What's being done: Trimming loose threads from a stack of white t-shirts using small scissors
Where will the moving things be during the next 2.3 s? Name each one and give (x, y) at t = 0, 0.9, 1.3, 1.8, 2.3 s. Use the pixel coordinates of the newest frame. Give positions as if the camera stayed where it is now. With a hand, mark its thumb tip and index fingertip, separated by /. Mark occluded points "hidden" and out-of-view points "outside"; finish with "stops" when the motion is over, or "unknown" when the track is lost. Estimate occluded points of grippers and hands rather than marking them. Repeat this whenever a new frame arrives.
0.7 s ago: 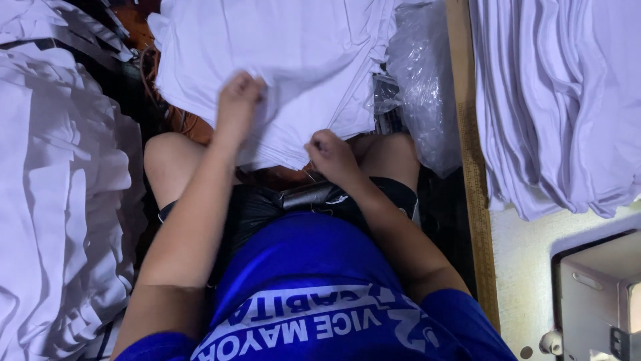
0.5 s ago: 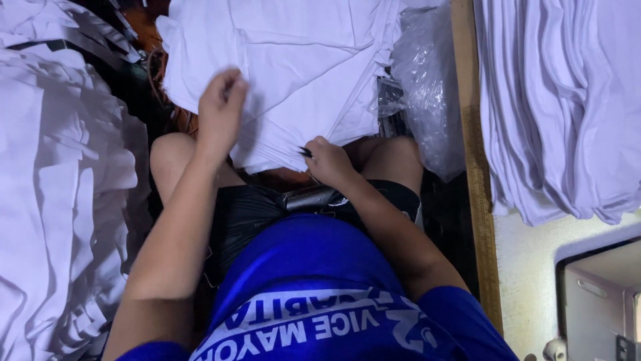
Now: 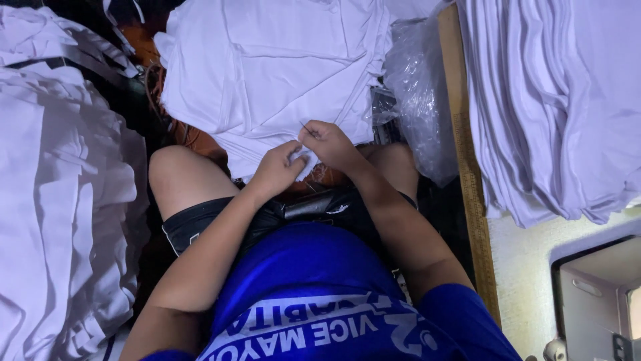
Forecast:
small black thread scissors: (309, 130) (320, 150) (311, 155) stops
left hand: (305, 162)/(303, 151) (296, 148)/(292, 158) (296, 152)/(294, 162) (295, 156)/(293, 166) (297, 152)/(298, 163)
right hand: (300, 134)/(301, 143) (307, 143)/(309, 144) (306, 160)/(308, 153) (307, 155)/(308, 154) (307, 161)/(312, 151)

